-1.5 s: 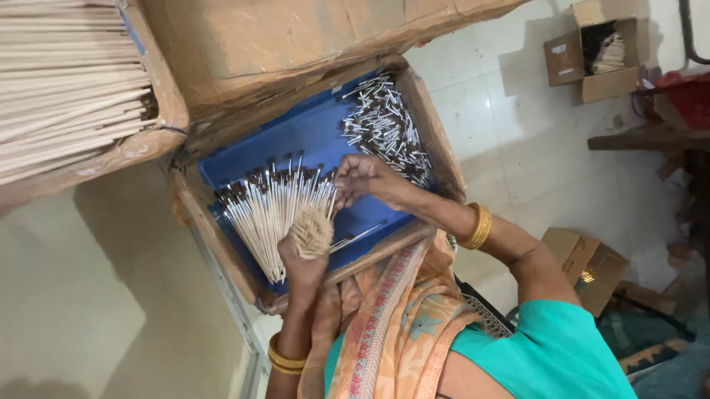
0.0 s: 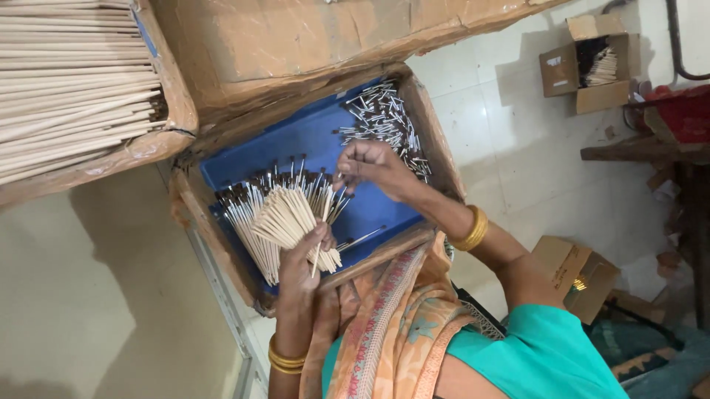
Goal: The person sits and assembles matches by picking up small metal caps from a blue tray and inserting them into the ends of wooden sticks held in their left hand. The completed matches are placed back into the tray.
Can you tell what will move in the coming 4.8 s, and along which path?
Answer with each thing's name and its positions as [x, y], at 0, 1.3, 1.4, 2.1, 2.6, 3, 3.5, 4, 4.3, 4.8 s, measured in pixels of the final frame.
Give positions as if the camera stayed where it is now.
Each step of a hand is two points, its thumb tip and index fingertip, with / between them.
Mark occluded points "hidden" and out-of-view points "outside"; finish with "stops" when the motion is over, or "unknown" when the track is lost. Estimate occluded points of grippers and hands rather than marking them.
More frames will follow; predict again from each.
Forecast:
bundle of wooden sticks: [295, 227] [341, 238] [333, 246] [294, 237] [301, 221] [312, 230] [297, 229] [296, 231] stops
left hand: [320, 230]/[320, 221] [344, 240]/[330, 221] [338, 246]/[321, 225] [315, 241]/[306, 231] [324, 227]/[326, 221] [334, 237]/[328, 218] [327, 234]/[320, 225] [322, 235]/[322, 228] [327, 237]/[328, 231] [331, 231]/[323, 224]
right hand: [345, 164]/[342, 168] [349, 178]/[349, 184] [348, 179]/[347, 182] [372, 141]/[368, 129] [354, 165]/[352, 167] [342, 181]/[347, 184] [341, 187]/[348, 185] [350, 172]/[337, 176] [342, 186]/[339, 185] [337, 178]/[341, 178]

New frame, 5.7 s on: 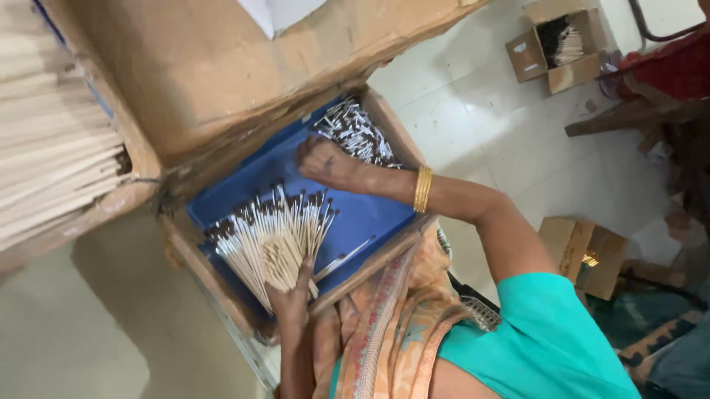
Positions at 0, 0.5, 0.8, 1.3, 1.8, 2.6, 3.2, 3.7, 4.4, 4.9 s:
bundle of wooden sticks: [282, 263] [273, 249] [282, 246] [272, 267] [272, 253] [287, 261] [272, 252] [317, 260] [271, 256] [282, 253]
thin wooden stick: hidden hidden hidden hidden hidden hidden [300, 250] [314, 231] hidden hidden
left hand: [308, 262]/[289, 251] [304, 248]/[299, 238] [308, 249]/[308, 242] [297, 267]/[287, 261] [300, 252]/[298, 243] [300, 264]/[290, 256] [301, 252]/[301, 243] [321, 256]/[306, 243] [298, 258]/[288, 245] [308, 252]/[310, 249]
right hand: [315, 163]/[313, 154] [310, 183]/[308, 186] [317, 201]/[318, 201] [308, 172]/[311, 163] [309, 186]/[309, 189] [318, 163]/[317, 161] [310, 184]/[312, 189] [317, 201]/[320, 205] [318, 169]/[322, 162] [320, 196]/[322, 199]

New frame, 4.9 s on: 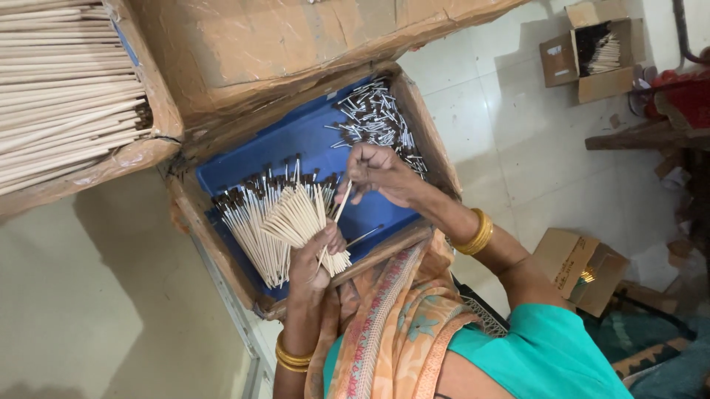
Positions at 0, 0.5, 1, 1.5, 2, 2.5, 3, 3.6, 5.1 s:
bundle of wooden sticks: [304, 226] [343, 242] [286, 242] [298, 227] [324, 237] [287, 235] [296, 232] [311, 240] [290, 243]
thin wooden stick: [335, 224] [343, 210] hidden hidden hidden hidden hidden hidden hidden
left hand: [331, 229]/[332, 226] [350, 238]/[333, 225] [311, 242]/[303, 238] [324, 230]/[323, 222] [329, 240]/[325, 226] [312, 237]/[297, 224] [323, 236]/[323, 225] [322, 245]/[312, 235] [314, 244]/[305, 237]
right hand: [353, 172]/[353, 176] [351, 178]/[351, 181] [349, 152]/[341, 142] [344, 171]/[344, 174] [334, 183]/[338, 187] [332, 156]/[334, 145] [343, 174]/[344, 178] [326, 164]/[335, 158] [350, 144]/[349, 134]

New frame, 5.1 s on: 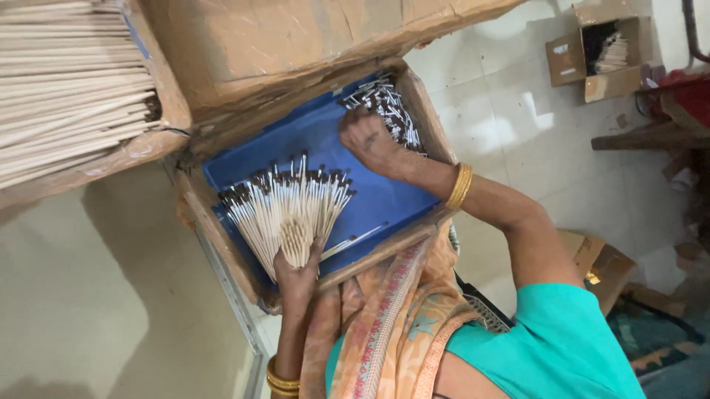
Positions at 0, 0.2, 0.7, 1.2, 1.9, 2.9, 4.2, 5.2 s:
bundle of wooden sticks: [295, 241] [288, 237] [290, 232] [305, 223] [287, 238] [286, 235] [296, 234] [298, 232]
left hand: [319, 241]/[310, 234] [313, 239]/[308, 236] [318, 234]/[306, 222] [331, 225]/[331, 218] [313, 238]/[302, 233] [313, 235]/[313, 228] [317, 231]/[317, 223] [319, 229]/[318, 223]
right hand: [356, 142]/[355, 132] [357, 141]/[350, 130] [357, 136]/[355, 124] [355, 169]/[356, 169] [333, 148]/[330, 140] [362, 168]/[357, 170] [543, 398]/outside [558, 394]/outside

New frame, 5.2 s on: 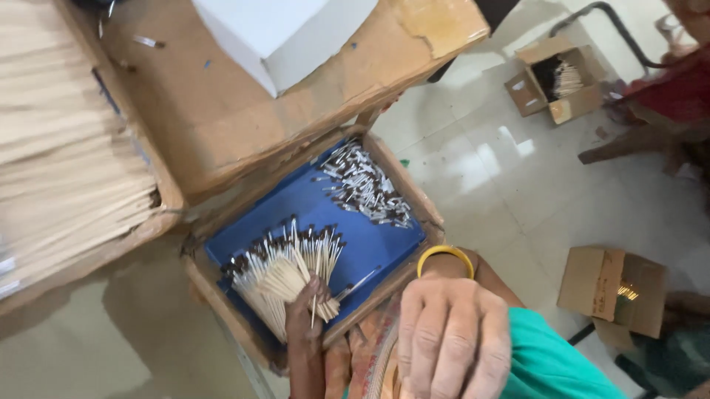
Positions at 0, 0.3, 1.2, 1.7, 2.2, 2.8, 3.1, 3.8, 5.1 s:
bundle of wooden sticks: [295, 286] [294, 286] [294, 283] [288, 286] [304, 283] [288, 292] [302, 273] [329, 285] [300, 278]
thin wooden stick: [316, 290] [314, 289] [316, 289] [317, 286] [333, 279] [314, 291] [332, 267] [341, 256] hidden
small metal cap with dark tip: hidden hidden hidden [340, 219] [347, 228] [344, 213] [346, 217] [350, 230] hidden
left hand: [314, 280]/[313, 274] [313, 282]/[312, 276] [315, 280]/[314, 274] [316, 281]/[312, 269] [330, 279]/[330, 270] [310, 286]/[312, 278] [327, 272]/[330, 262] [337, 280]/[333, 268] [321, 272]/[316, 264]
right hand: [492, 389]/outside [476, 384]/outside [496, 366]/outside [349, 208]/[341, 215] [351, 220]/[347, 224] [356, 206]/[351, 208] [350, 214]/[349, 217] [351, 215]/[351, 222] [205, 88]/[159, 60]

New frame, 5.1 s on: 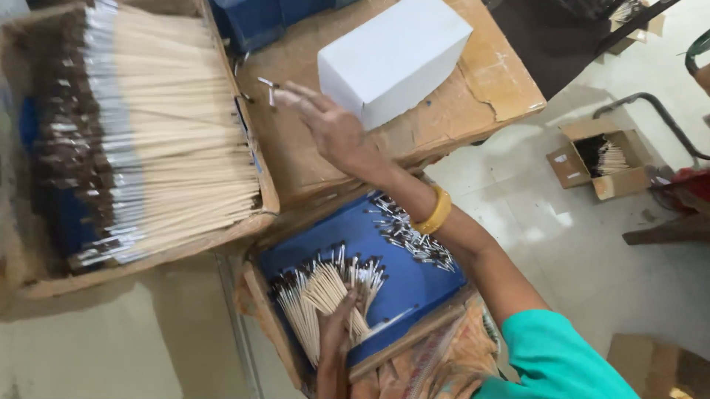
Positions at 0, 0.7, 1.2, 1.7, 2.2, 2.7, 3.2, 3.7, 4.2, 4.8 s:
bundle of wooden sticks: [333, 297] [313, 299] [329, 291] [332, 296] [315, 316] [326, 291] [340, 305] [323, 299] [325, 296] [335, 305]
left hand: [353, 295]/[348, 287] [331, 297]/[320, 288] [349, 294]/[349, 287] [358, 296]/[352, 291] [336, 320]/[331, 316] [348, 293]/[348, 285] [343, 309]/[338, 297] [343, 304]/[341, 299] [347, 296]/[348, 294] [345, 309]/[336, 300]
right hand: [306, 116]/[282, 93] [374, 216]/[367, 207] [370, 235]/[368, 239] [366, 253]/[369, 254] [365, 228]/[363, 224] [364, 239]/[364, 243] [360, 234]/[361, 232] [377, 222]/[366, 205] [366, 240]/[365, 244] [362, 229]/[362, 224]

